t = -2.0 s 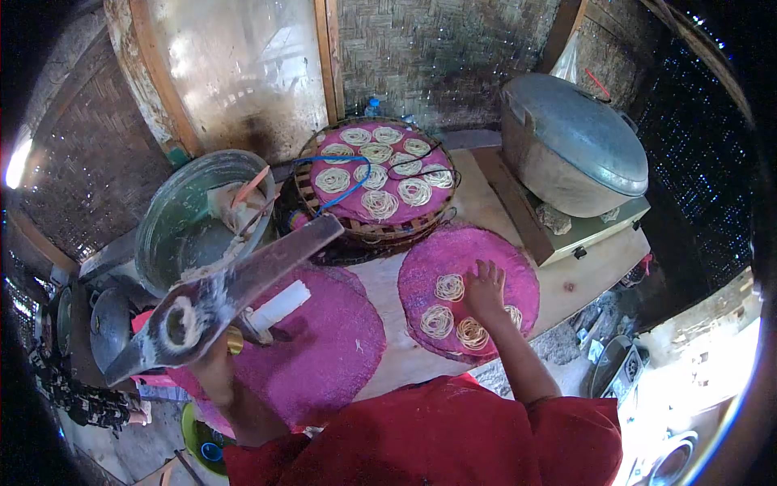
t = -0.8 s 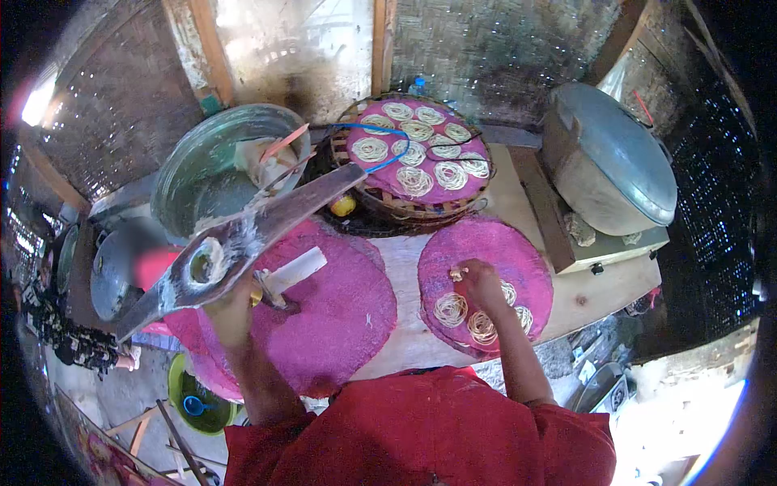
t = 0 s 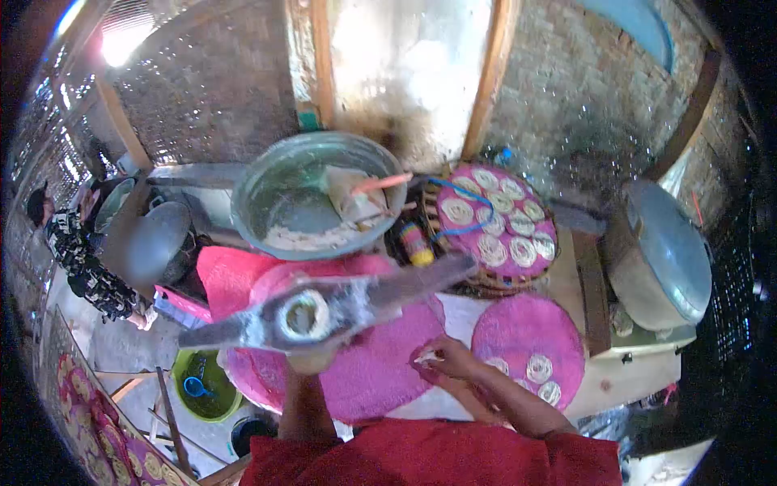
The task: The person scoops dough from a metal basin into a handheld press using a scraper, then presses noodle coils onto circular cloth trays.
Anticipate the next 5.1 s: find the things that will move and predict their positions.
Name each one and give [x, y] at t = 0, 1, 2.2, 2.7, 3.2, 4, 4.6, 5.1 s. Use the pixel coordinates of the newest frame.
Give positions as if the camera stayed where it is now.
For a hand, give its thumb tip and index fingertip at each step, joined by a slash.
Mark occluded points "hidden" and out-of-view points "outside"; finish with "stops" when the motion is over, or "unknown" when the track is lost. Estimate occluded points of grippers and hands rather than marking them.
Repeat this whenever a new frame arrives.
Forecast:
wooden press handle with brass cylinder: [306, 316] [354, 345] [342, 350] [260, 309] [224, 206] [240, 142] [263, 145] [259, 132]
long dough scraper: [370, 222] [370, 222] [319, 234] [343, 207] [353, 146] [348, 98] [355, 114] [353, 96]
left hand: [345, 330]/[334, 309] [350, 317]/[340, 300] [335, 311]/[321, 295] [288, 296]/[271, 281] [222, 212]/[216, 188] [270, 130]/[263, 117] [288, 139]/[272, 129] [286, 128]/[275, 114]
right hand: [425, 365]/[418, 349] [381, 193]/[378, 192] [338, 224]/[327, 220] [363, 196]/[355, 192] [414, 114]/[391, 108] [426, 105]/[400, 88] [431, 113]/[406, 97] [437, 109]/[408, 79]

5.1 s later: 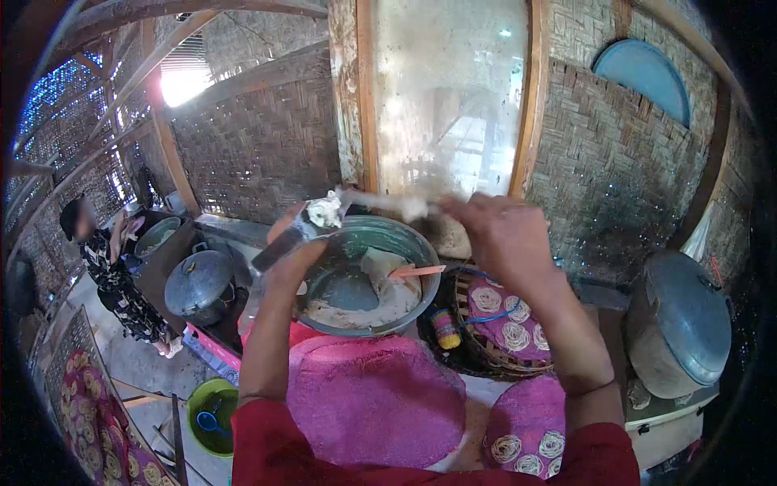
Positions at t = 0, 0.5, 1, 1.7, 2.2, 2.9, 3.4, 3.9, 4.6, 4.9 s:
wooden press handle with brass cylinder: [311, 224] [316, 222] [293, 218] [423, 345] [504, 422] [569, 411] [563, 418] [569, 420] [563, 419] [567, 410]
wooden plunger with white piston: hidden hidden hidden [556, 392] [564, 412] [593, 420] [585, 415] [592, 414] [583, 419] [589, 416]
long dough scraper: [395, 204] [375, 211] [383, 265] [421, 302] stops
left hand: [335, 224]/[325, 209] [333, 219]/[321, 206] [302, 220]/[292, 211] [442, 352]/[440, 335] [514, 447]/[515, 432] [605, 361]/[576, 329] [591, 358]/[581, 358] [597, 360]/[581, 355] [589, 369]/[577, 360] [597, 363]/[583, 352]
right hand: [462, 230]/[439, 203] [412, 248]/[404, 219] [410, 290]/[406, 276] [577, 370]/[531, 381] [550, 440]/[569, 395] [573, 471]/[565, 461] [578, 451]/[562, 456] [587, 455]/[573, 460] [574, 457]/[565, 455] [572, 459]/[570, 449]

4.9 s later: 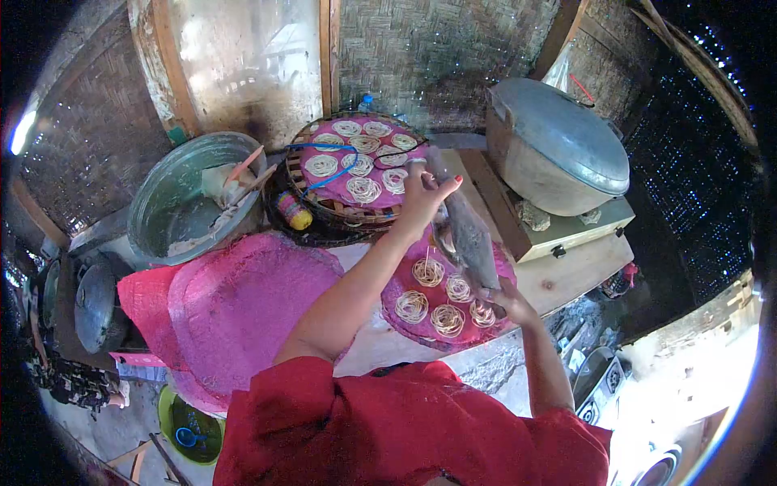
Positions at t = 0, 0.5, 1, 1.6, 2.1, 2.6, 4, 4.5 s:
wooden press handle with brass cylinder: [446, 241] [417, 255] [403, 261] [402, 260] [402, 262] [459, 227] [480, 239] [478, 229]
wooden plunger with white piston: [469, 234] [435, 239] [421, 245] [418, 244] [415, 248] [484, 219] [494, 225] [492, 219]
left hand: [455, 180]/[435, 175] [409, 185]/[391, 183] [386, 192]/[371, 190] [383, 191]/[368, 192] [385, 206]/[370, 201] [448, 160]/[417, 151] [465, 177]/[460, 177] [475, 169]/[462, 167]
right hand: [482, 292]/[477, 283] [468, 279]/[462, 301] [451, 283]/[455, 299] [449, 277]/[454, 295] [441, 286]/[442, 281] [508, 261]/[496, 268] [518, 252]/[516, 276] [514, 252]/[508, 263]

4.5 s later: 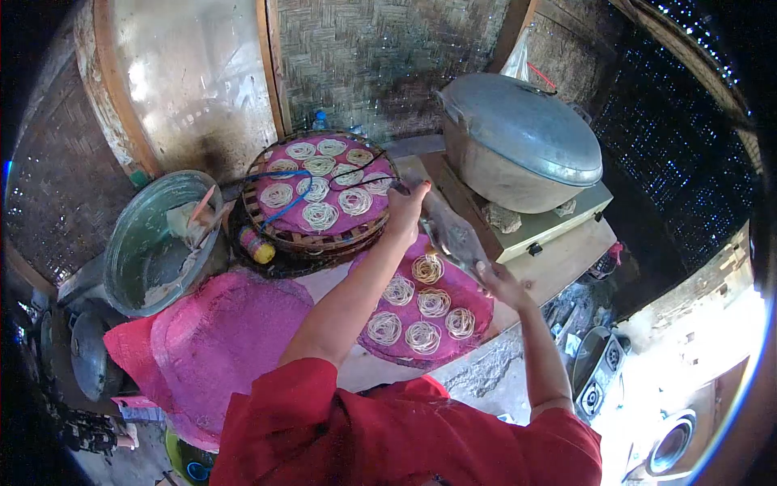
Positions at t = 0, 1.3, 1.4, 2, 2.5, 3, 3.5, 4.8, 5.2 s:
wooden press handle with brass cylinder: [439, 244] [482, 279] [482, 276] [470, 252] [468, 248] [466, 247] [458, 247] [260, 352] [265, 350]
wooden plunger with white piston: [454, 232] [495, 266] [495, 264] [481, 239] [476, 231] [474, 232] [467, 237] [266, 329] [274, 328]
left hand: [429, 182]/[416, 181] [461, 216]/[453, 212] [460, 221]/[453, 217] [455, 198]/[442, 193] [445, 189]/[435, 189] [443, 191]/[432, 190] [436, 201]/[426, 197] [286, 345]/[283, 341] [294, 341]/[291, 338]
right hand: [481, 264]/[478, 274] [523, 290]/[526, 308] [522, 290]/[526, 305] [509, 265]/[510, 281] [508, 253]/[511, 270] [506, 254]/[513, 267] [493, 257]/[502, 268] [468, 267]/[458, 262] [470, 268]/[462, 262]

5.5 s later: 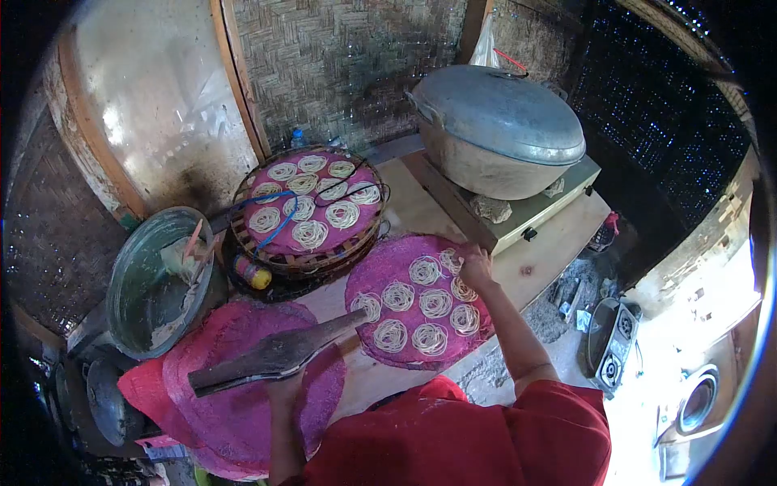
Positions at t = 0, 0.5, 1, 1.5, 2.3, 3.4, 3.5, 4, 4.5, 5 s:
wooden press handle with brass cylinder: [274, 375] [278, 378] [368, 371] [348, 345] [122, 459] [128, 396] [129, 369] [192, 343] [191, 348] [174, 360]
wooden plunger with white piston: [280, 351] [284, 353] [341, 356] [268, 293] [118, 399] stops
long dough scraper: [203, 264] [203, 264] [203, 264] [203, 264] [193, 287] [170, 263] [169, 251] [228, 299] [224, 314] [216, 314]
left hand: [300, 362]/[296, 358] [305, 364]/[296, 356] [374, 366]/[371, 345] [348, 352]/[350, 327] [127, 449]/[112, 443] [135, 378]/[121, 381] [139, 357]/[120, 357] [210, 341]/[191, 323] [209, 348]/[183, 330] [195, 355]/[170, 341]
right hand: [463, 264]/[457, 257] [460, 261]/[453, 251] [367, 302]/[392, 310] [253, 331]/[214, 293] [182, 270]/[188, 264] [148, 250]/[156, 242] [142, 237]/[151, 228] [230, 324]/[217, 312] [219, 334]/[216, 325] [210, 329]/[188, 319]

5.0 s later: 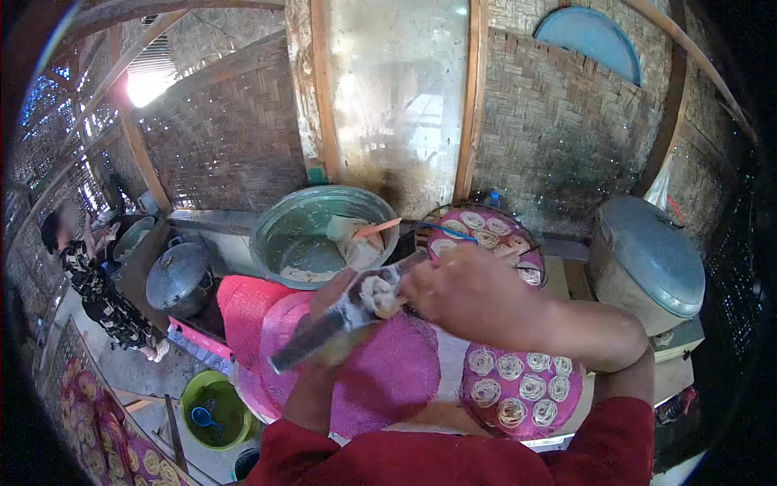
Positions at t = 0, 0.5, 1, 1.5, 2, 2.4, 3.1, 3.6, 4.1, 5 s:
wooden press handle with brass cylinder: [364, 301] [327, 283] [272, 276] [186, 356] [416, 341] [483, 371] [379, 347] [389, 353] [423, 392] [519, 345]
wooden plunger with white piston: [268, 291] [268, 291] [268, 291] [268, 291] [539, 341] [568, 338] [403, 311] [415, 320] [456, 371] [543, 335]
long dough scraper: [391, 293] [337, 247] [304, 313] [348, 256] stops
left hand: [388, 309]/[373, 287] [350, 282]/[336, 266] [274, 277]/[264, 270] [193, 354]/[191, 343] [425, 349]/[418, 330] [491, 390]/[493, 377] [398, 363]/[392, 355] [406, 364]/[399, 362] [436, 404]/[437, 377] [533, 281]/[511, 274]
right hand: [439, 298]/[421, 282] [389, 308]/[371, 279] [355, 328]/[329, 304] [327, 310]/[322, 302] [536, 335]/[505, 347] [535, 378]/[555, 329] [501, 440]/[509, 433] [513, 440]/[513, 432] [544, 425]/[545, 410] [542, 369]/[530, 377]

